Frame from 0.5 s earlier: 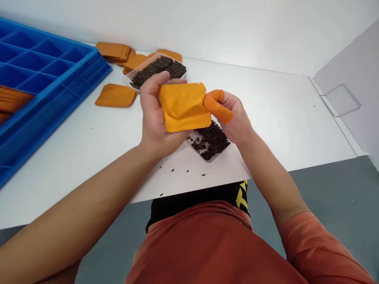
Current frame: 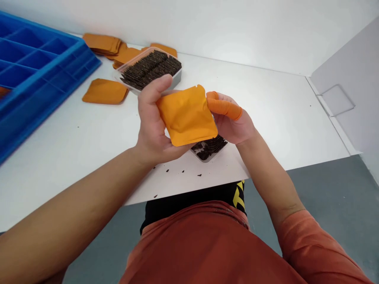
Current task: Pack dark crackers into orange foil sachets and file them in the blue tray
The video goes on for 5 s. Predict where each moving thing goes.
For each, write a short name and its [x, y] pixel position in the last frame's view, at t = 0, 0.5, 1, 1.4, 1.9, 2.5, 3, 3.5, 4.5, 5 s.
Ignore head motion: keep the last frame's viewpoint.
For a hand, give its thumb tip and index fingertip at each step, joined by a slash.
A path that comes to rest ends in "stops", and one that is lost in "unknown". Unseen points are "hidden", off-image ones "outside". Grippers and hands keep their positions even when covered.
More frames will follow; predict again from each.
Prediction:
orange foil sachet: [187, 116] [192, 123] [185, 108] [178, 111] [185, 113] [194, 111] [203, 114] [211, 115] [200, 117] [187, 115]
left hand: [206, 154]/[166, 78] [201, 167]/[177, 89] [183, 120]/[169, 77] [173, 109]/[174, 84] [176, 107]/[183, 83] [204, 132]/[189, 65] [191, 118]/[194, 91] [194, 121]/[181, 141] [202, 130]/[201, 109] [203, 134]/[188, 95]
right hand: [197, 105]/[208, 110] [202, 110]/[202, 120] [191, 95]/[202, 99] [198, 117]/[198, 99] [201, 117]/[197, 117] [188, 113]/[198, 67] [198, 116]/[205, 116] [198, 123]/[215, 114] [191, 122]/[197, 121] [192, 118]/[194, 120]

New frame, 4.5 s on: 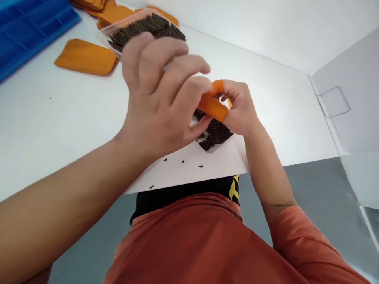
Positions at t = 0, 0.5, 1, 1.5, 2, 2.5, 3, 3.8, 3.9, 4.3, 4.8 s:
orange foil sachet: [207, 103] [193, 97] [178, 93] [176, 87] [183, 87] [185, 94] [187, 108] [183, 97] [184, 102] [198, 116] [201, 116]
left hand: [206, 117]/[209, 92] [207, 123]/[198, 73] [200, 129]/[189, 79] [196, 119]/[185, 58] [199, 124]/[182, 68] [198, 120]/[184, 68] [198, 120]/[188, 97] [197, 115]/[177, 68] [200, 117]/[184, 72] [217, 135]/[201, 92] [224, 124]/[201, 84]
right hand: [196, 107]/[203, 106] [201, 101]/[201, 104] [195, 103]/[202, 101] [204, 100]/[192, 92] [186, 102]/[201, 109] [186, 90]/[202, 110] [208, 113]/[204, 116] [194, 97]/[197, 92] [194, 104]/[195, 92] [191, 115]/[189, 94] [195, 117]/[191, 84]

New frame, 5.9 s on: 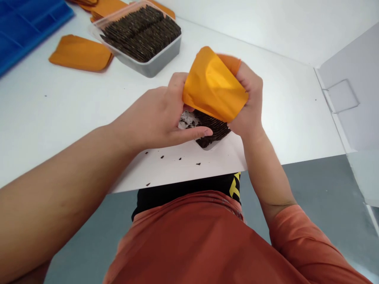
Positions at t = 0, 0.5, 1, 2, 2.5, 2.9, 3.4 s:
orange foil sachet: [214, 85] [204, 111] [172, 78] [150, 67] [162, 73] [162, 74] [165, 76]
dark rectangular cracker: hidden hidden hidden [197, 91] [197, 86] [199, 87] [207, 62]
left hand: [204, 141]/[197, 82] [204, 113]/[208, 86] [198, 114]/[172, 65] [183, 118]/[147, 42] [189, 111]/[165, 48] [187, 109]/[162, 53] [188, 105]/[167, 61]
right hand: [202, 89]/[201, 80] [193, 106]/[202, 109] [215, 68]/[196, 65] [199, 91]/[197, 91] [196, 90]/[199, 88] [198, 88]/[207, 87] [206, 73]/[207, 66]

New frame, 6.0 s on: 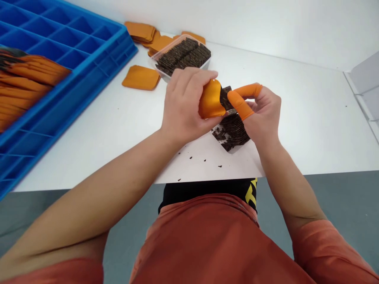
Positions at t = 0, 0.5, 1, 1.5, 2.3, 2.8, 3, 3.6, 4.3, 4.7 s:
orange foil sachet: [211, 99] [211, 105] [205, 97] [197, 93] [214, 105] [151, 91] [117, 84] [37, 67] [38, 73] [38, 76]
dark rectangular cracker: [225, 98] [220, 98] [209, 91] [197, 100] hidden hidden hidden hidden hidden hidden
left hand: [226, 114]/[220, 81] [229, 117]/[226, 84] [227, 119]/[211, 78] [222, 134]/[190, 81] [220, 108]/[223, 99] unknown
right hand: [228, 90]/[227, 99] [213, 102]/[221, 114] [205, 119]/[205, 104] [202, 126]/[208, 107] [226, 103]/[221, 102] [221, 102]/[222, 101] [222, 103]/[221, 105] [210, 122]/[209, 109] [210, 119]/[207, 105] [211, 118]/[207, 107]

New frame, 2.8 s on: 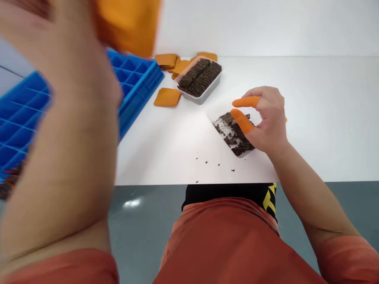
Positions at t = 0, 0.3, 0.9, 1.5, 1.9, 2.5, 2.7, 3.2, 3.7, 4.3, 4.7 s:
orange foil sachet: [174, 109] [150, 106] [105, 100] [105, 104] [105, 106] [102, 103] [102, 102] [99, 100] stops
orange foil sachet: [168, 98] [168, 98] [168, 98] [168, 98] [168, 98] [168, 98] [168, 98] [167, 99] [164, 89] [175, 94] [166, 91]
right hand: [231, 111]/[232, 108] [231, 111]/[231, 113] [222, 129]/[220, 117] [221, 126]/[219, 114] [222, 125]/[219, 115] [217, 126]/[216, 115] [216, 124]/[217, 114] [249, 113]/[236, 125] unknown

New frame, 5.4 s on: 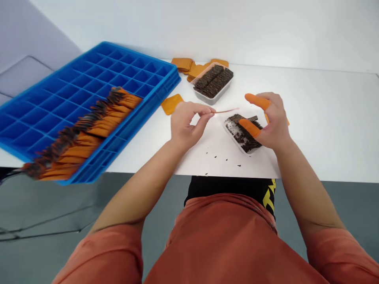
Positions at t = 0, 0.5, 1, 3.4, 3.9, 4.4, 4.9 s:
orange foil sachet: [224, 111] [232, 115] [236, 119] [231, 144] [227, 135] [236, 140] [232, 139]
left hand: [211, 111]/[206, 114] [221, 118]/[212, 109] [229, 131]/[222, 120] [240, 156]/[238, 121] [239, 151]/[229, 117] [240, 151]/[242, 120] [240, 150]/[244, 126]
right hand: [240, 121]/[242, 98] [239, 118]/[240, 117] [240, 118]/[240, 118] [232, 152]/[244, 146] [235, 141]/[232, 135] [235, 135]/[231, 119] [232, 132]/[233, 114]

